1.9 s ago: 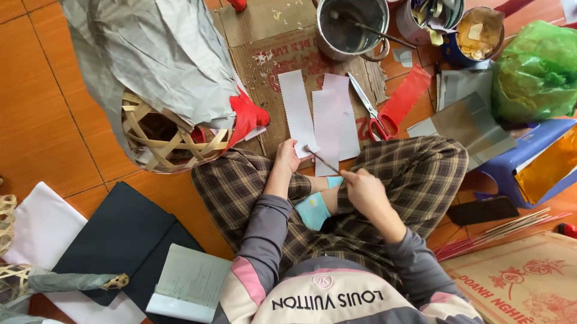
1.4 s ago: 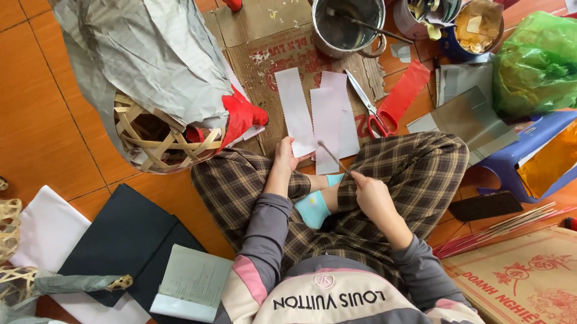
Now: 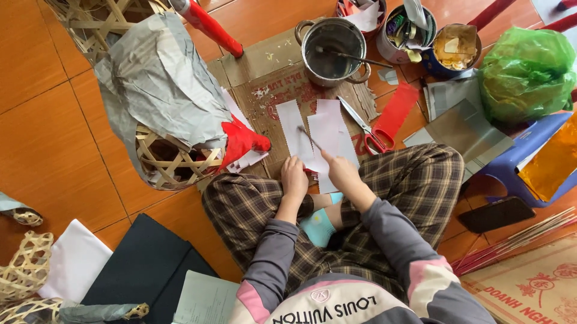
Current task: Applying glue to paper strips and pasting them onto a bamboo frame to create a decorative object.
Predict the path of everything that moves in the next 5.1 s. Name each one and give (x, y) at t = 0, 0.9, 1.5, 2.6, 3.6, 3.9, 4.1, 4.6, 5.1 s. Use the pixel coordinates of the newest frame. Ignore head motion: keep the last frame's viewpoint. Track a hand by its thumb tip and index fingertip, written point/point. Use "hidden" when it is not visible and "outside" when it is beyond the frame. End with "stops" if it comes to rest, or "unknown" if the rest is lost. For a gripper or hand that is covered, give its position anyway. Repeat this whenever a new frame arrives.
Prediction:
thin glue brush: (311, 140) (298, 119) (327, 89) (341, 86) stops
red paper strip with white back: (296, 133) (296, 133) (295, 135) (287, 189) (194, 194) (198, 191) (205, 183) (190, 191) (195, 191)
left hand: (302, 171)/(302, 170) (302, 171)/(301, 168) (303, 171)/(302, 171) (265, 213)/(264, 215) (118, 213)/(140, 204) (116, 201)/(135, 188) (121, 191)/(139, 185) (101, 187)/(117, 173) (89, 181)/(126, 154)
right hand: (335, 167)/(321, 153) (319, 148)/(309, 134) (329, 123)/(334, 99) (312, 160)/(301, 158) (242, 144)/(226, 133) (246, 129)/(233, 130) (249, 121)/(236, 109) (215, 120)/(212, 108) (208, 144)/(210, 98)

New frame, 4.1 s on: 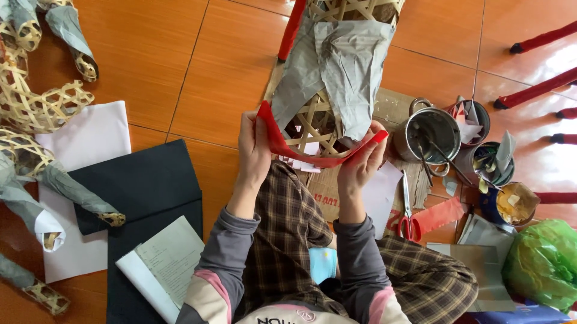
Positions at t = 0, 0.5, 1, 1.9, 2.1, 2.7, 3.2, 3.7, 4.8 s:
red paper strip with white back: (319, 161) (313, 160) (312, 162) (310, 160) (310, 159) (306, 157) (305, 147) (314, 150) (318, 142)
left hand: (260, 118)/(272, 124) (265, 106)/(272, 104) (272, 97)/(293, 96) (261, 134)/(272, 97) (266, 129)/(275, 94) (276, 93)/(272, 70) (263, 112)/(253, 86) (286, 143)/(280, 126) (356, 197)/(352, 196)
right hand: (382, 141)/(373, 124) (366, 122)/(365, 111) (334, 132)/(361, 101) (350, 159)/(365, 113) (363, 151)/(367, 110) (352, 144)/(359, 116) (368, 146)/(370, 126) (363, 122)/(369, 97) (357, 203)/(358, 197)

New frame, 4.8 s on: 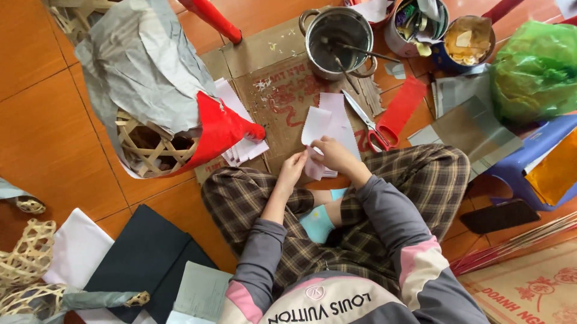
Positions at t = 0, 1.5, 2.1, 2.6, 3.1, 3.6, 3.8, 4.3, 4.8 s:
thin glue brush: (345, 74) (328, 87) (282, 105) (317, 169) (326, 164) (298, 116) (283, 102) (291, 98) (293, 91)
red paper strip with white back: (316, 135) (292, 124) stops
left hand: (308, 152)/(308, 151) (290, 157)/(289, 144) (290, 158)/(293, 148) (290, 163)/(293, 151) (291, 165)/(294, 151) (317, 176)/(302, 161) (317, 175)/(302, 161) (317, 174)/(302, 160) (310, 170)/(305, 157)
right hand: (313, 156)/(313, 150) (337, 97)/(330, 99) (302, 123)/(296, 118) (345, 184)/(330, 180) (357, 184)/(343, 176) (321, 139)/(314, 131) (305, 126)/(301, 120) (309, 124)/(307, 118) (306, 108)/(301, 94)

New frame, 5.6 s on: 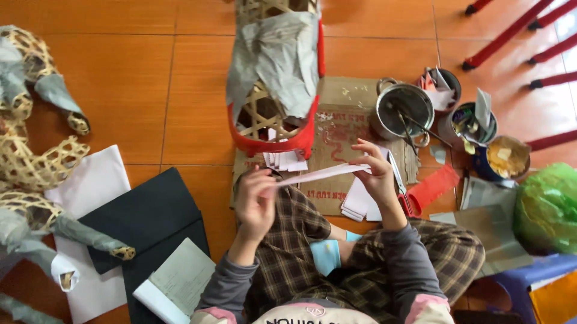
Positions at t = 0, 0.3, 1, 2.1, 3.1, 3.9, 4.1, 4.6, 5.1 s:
thin glue brush: (407, 131) (407, 131) (407, 131) (407, 131) (407, 131) (407, 131) (407, 131) (407, 121) (383, 128)
red paper strip with white back: (320, 173) (264, 153) (265, 132) (266, 135) (262, 132) (272, 130) stops
red paper strip with white back: (359, 193) (359, 193) (359, 193) (359, 193) (359, 193) (359, 193) (403, 141) (412, 129) (410, 133)
left hand: (277, 184)/(277, 185) (203, 166)/(211, 168) (199, 105)/(212, 117) (223, 93)/(232, 77) (222, 133)/(224, 102) (334, 181)/(339, 177) (337, 197)/(342, 186) (340, 201)/(339, 182) (337, 197)/(335, 180)
right hand: (347, 168)/(347, 164) (336, 145)/(326, 143) (320, 116)/(312, 132) (304, 115)/(312, 86) (294, 136)/(309, 94) (362, 190)/(363, 186) (354, 187)/(350, 174) (405, 142)/(410, 129) (382, 157)/(386, 146)

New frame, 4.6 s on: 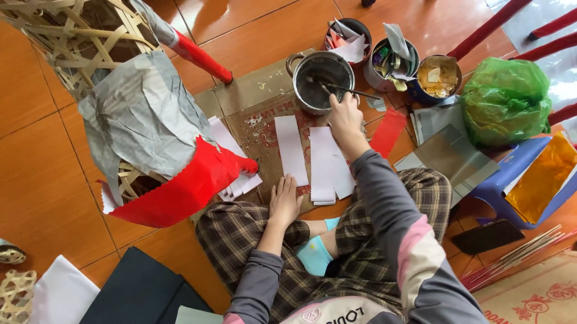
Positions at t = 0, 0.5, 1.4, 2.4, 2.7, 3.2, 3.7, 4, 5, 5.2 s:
thin glue brush: (327, 91) (307, 109) (285, 138) (318, 200) (306, 201) (322, 184) (317, 169) (305, 149) (301, 142) (314, 117)
red paper strip with white back: (290, 149) (289, 151) (290, 154) (300, 157) (301, 158) (298, 160) (303, 167) (303, 165) (302, 161) (301, 158)
left hand: (302, 198)/(293, 179) (298, 195)/(289, 179) (299, 193)/(297, 188) (288, 195)/(292, 183) (291, 192)/(291, 182) (299, 192)/(286, 184) (303, 196)/(295, 187) (306, 204)/(301, 187) (301, 192)/(302, 187) (304, 189)/(303, 184)
right hand: (334, 113)/(332, 99) (319, 139)/(319, 126) (311, 162)/(301, 151) (346, 216)/(333, 210) (338, 220)/(325, 213) (348, 209)/(337, 196) (342, 196)/(331, 182) (325, 175)/(316, 161) (321, 170)/(313, 156) (327, 144)/(323, 133)

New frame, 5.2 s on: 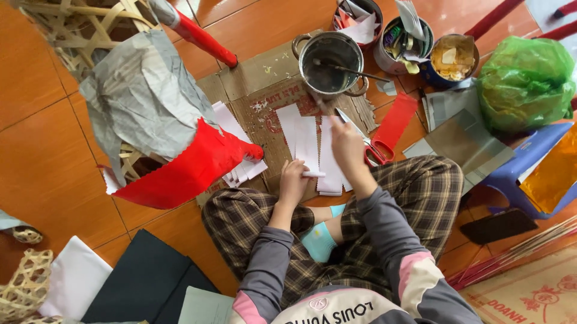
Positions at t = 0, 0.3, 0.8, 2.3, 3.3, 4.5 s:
thin glue brush: (320, 103) (343, 91) stops
red paper strip with white back: (307, 146) (302, 163) (231, 189) (172, 148) (172, 153) (166, 148)
left hand: (310, 177)/(308, 172) (301, 172)/(300, 168) (160, 254)/(160, 256) (86, 204)/(63, 182) (77, 212)/(80, 165) (280, 187)/(282, 181)
right hand: (333, 131)/(329, 119) (318, 164)/(303, 138) (261, 165)/(264, 162) (199, 134)/(207, 158) (196, 143)/(197, 102) (327, 107)/(324, 108)

